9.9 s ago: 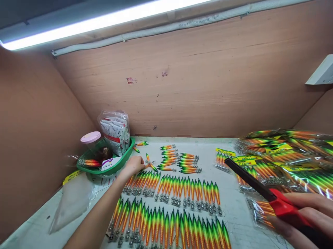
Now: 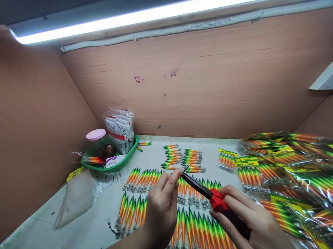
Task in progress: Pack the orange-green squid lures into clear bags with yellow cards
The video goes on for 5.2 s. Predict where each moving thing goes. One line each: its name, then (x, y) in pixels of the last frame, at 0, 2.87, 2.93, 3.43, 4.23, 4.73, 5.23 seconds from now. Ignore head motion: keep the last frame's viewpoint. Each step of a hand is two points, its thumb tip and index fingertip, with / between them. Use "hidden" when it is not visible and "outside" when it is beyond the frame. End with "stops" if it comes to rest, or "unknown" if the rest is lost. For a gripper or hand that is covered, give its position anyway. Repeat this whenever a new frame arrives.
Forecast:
red and black pliers: (215, 199) (220, 191) (218, 192) (215, 195) (211, 200) (196, 200) (195, 202)
small orange-green squid lure: hidden (168, 162) (168, 165) (176, 179) (174, 182) (161, 184) (156, 189)
left hand: (175, 186)/(183, 168) (165, 165)/(172, 165) (166, 166)/(175, 169) (174, 177)/(185, 183) (171, 191)/(180, 179) (157, 190)/(168, 188) (155, 184)/(163, 194)
right hand: (216, 212)/(216, 213) (223, 204)/(223, 201) (221, 204)/(221, 203) unknown

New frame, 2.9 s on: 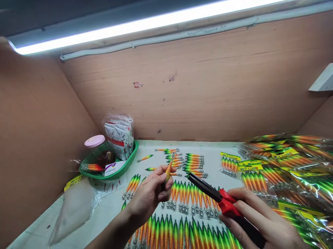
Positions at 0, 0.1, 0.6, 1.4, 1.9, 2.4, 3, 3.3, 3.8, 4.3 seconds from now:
red and black pliers: (225, 202) (222, 203) (220, 206) (216, 212) (199, 212) (199, 214) (200, 218) (199, 219) (191, 217) (192, 216)
small orange-green squid lure: (169, 170) (169, 174) (178, 189) (175, 192) (162, 195) (157, 201) (162, 198) (163, 199) (157, 200) (147, 203)
left hand: (166, 173)/(173, 173) (167, 175)/(176, 178) (175, 187)/(187, 193) (173, 202)/(181, 188) (158, 202)/(169, 198) (156, 195)/(164, 206) (158, 202)/(168, 202) (160, 207)/(171, 199) (153, 207)/(163, 203) (146, 194)/(156, 201)

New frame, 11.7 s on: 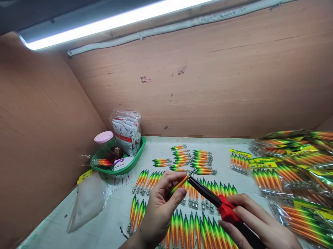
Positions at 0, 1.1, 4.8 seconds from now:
left hand: (183, 191)/(183, 177) (179, 196)/(185, 186) (50, 243)/(52, 231)

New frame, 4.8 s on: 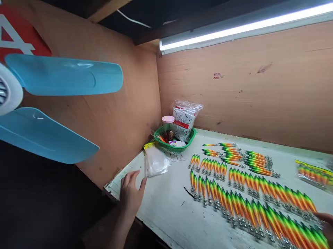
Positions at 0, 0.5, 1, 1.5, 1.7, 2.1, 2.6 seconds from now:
clear bag with yellow card: (155, 159) (172, 162) (197, 166) (245, 195) (242, 192) (237, 190) (242, 193)
large orange-green squid lure: hidden hidden hidden outside (294, 244) (261, 205) (253, 205)

